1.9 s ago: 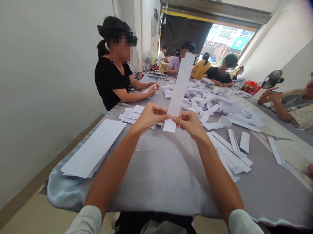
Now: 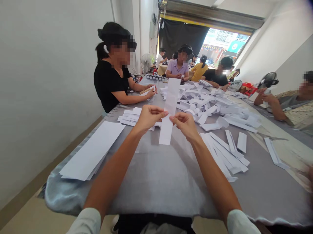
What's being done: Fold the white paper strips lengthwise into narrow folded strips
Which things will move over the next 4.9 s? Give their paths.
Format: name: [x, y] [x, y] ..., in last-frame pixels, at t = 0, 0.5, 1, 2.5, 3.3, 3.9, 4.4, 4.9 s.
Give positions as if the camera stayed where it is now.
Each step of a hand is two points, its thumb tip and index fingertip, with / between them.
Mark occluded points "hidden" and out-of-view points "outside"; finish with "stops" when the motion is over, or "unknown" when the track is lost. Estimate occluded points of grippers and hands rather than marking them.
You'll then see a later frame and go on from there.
long white paper strip: [170, 111] [171, 114] [167, 120] [159, 132] [163, 125] [171, 138] [170, 131] [167, 134]
left hand: [172, 114]/[166, 114] [174, 114]/[168, 114] [173, 112]/[168, 112] [170, 124]/[164, 122] [170, 115]/[165, 112] [178, 124]/[171, 128] [174, 117]/[169, 117] [172, 116]/[166, 108]
right hand: [170, 116]/[172, 120] [173, 114]/[174, 120] [170, 115]/[172, 121] [189, 105]/[187, 110] [182, 108]/[184, 128] [181, 108]/[181, 120] [169, 116]/[174, 110] [167, 119]/[166, 114]

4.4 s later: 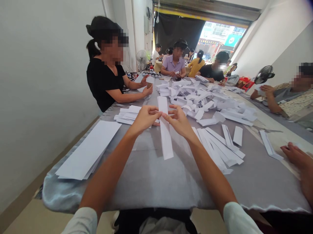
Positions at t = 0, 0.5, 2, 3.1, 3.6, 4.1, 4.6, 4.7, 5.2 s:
long white paper strip: [165, 128] [162, 130] [164, 131] [156, 120] [159, 117] [160, 123] [159, 132] [158, 132] [157, 136]
left hand: [168, 113]/[163, 113] [166, 113]/[160, 105] [164, 107]/[162, 110] [142, 100]/[143, 100] [138, 101]/[137, 97] [148, 106]/[145, 100] [162, 110]/[159, 104] [162, 108]/[159, 105] [165, 109]/[161, 110]
right hand: [163, 113]/[169, 107] [161, 116]/[161, 111] [167, 117]/[160, 105] [172, 125]/[164, 116] [182, 126]/[169, 116] [173, 118]/[167, 118] [159, 121]/[162, 125] [160, 121]/[163, 125] [160, 117]/[168, 127]

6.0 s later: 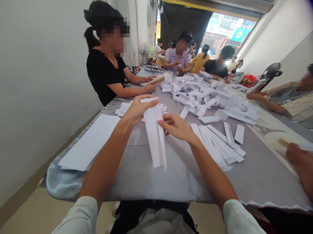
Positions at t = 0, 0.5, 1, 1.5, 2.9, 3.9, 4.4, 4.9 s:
long white paper strip: [155, 132] [158, 123] [157, 117] [157, 112] [156, 97] [167, 121] [169, 129] [170, 129]
left hand: [163, 100]/[157, 100] [166, 107]/[162, 106] [166, 108]/[162, 106] [167, 112]/[164, 108] [164, 109]/[160, 107] [166, 97]/[163, 97] [173, 104]/[169, 103] [173, 102]/[169, 104]
right hand: [155, 121]/[163, 127] [162, 112]/[167, 122] [159, 115]/[166, 123] [159, 115]/[166, 122] [154, 125]/[162, 131] [173, 106]/[180, 98] [173, 107]/[175, 105] [171, 112]/[166, 102]

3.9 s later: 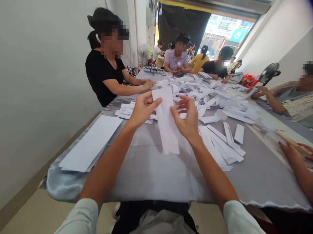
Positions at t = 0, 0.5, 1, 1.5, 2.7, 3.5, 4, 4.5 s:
long white paper strip: [166, 121] [169, 129] [170, 129] [164, 127] [157, 126] [160, 129] [161, 134] [159, 133]
left hand: [165, 98]/[163, 97] [172, 105]/[168, 103] [172, 102]/[168, 104] [166, 97]/[163, 103] [158, 97]/[155, 96] [170, 105]/[167, 101] [169, 105]/[165, 104] [165, 98]/[159, 98]
right hand: [173, 106]/[179, 98] [172, 107]/[175, 105] [170, 112]/[166, 102] [166, 117]/[166, 101] [167, 111]/[163, 118] [162, 112]/[166, 119] [160, 113]/[167, 121] [160, 116]/[166, 126]

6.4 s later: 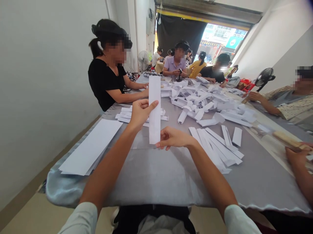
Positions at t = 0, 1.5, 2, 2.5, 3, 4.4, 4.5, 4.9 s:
long white paper strip: [155, 110] [175, 164] [176, 166] [171, 166] [168, 158] stops
left hand: [161, 101]/[156, 106] [163, 140]/[167, 142] [159, 145]/[169, 144] [161, 146]/[168, 146] [157, 147]/[166, 144] [161, 129]/[161, 129] [166, 133]/[163, 131] [173, 148]/[167, 142]
right hand: [154, 148]/[157, 146] [172, 147]/[164, 141] [176, 150]/[169, 146] [166, 164]/[166, 150] [164, 159]/[162, 156] [164, 194]/[160, 178] stops

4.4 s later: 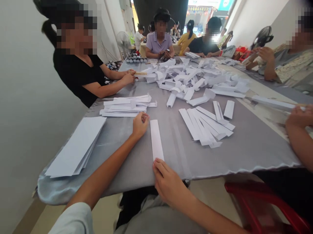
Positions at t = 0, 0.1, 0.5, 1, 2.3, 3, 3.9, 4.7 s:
long white paper strip: [156, 142] [157, 142] [157, 145] [156, 142] [157, 153] [156, 154] [133, 117] [147, 109]
left hand: [148, 117]/[148, 117] [152, 120]/[149, 119] [163, 134]/[156, 129] [158, 117]/[156, 117] [159, 116]/[157, 118] [155, 116]/[153, 119] [142, 122]/[144, 122] [150, 134]/[147, 122]
right hand: [156, 178]/[150, 165] [155, 178]/[150, 166] [155, 179]/[151, 164] [156, 181]/[151, 165] [160, 180]/[157, 167] [156, 186]/[152, 173] [148, 133]/[152, 132] [149, 131]/[153, 131]

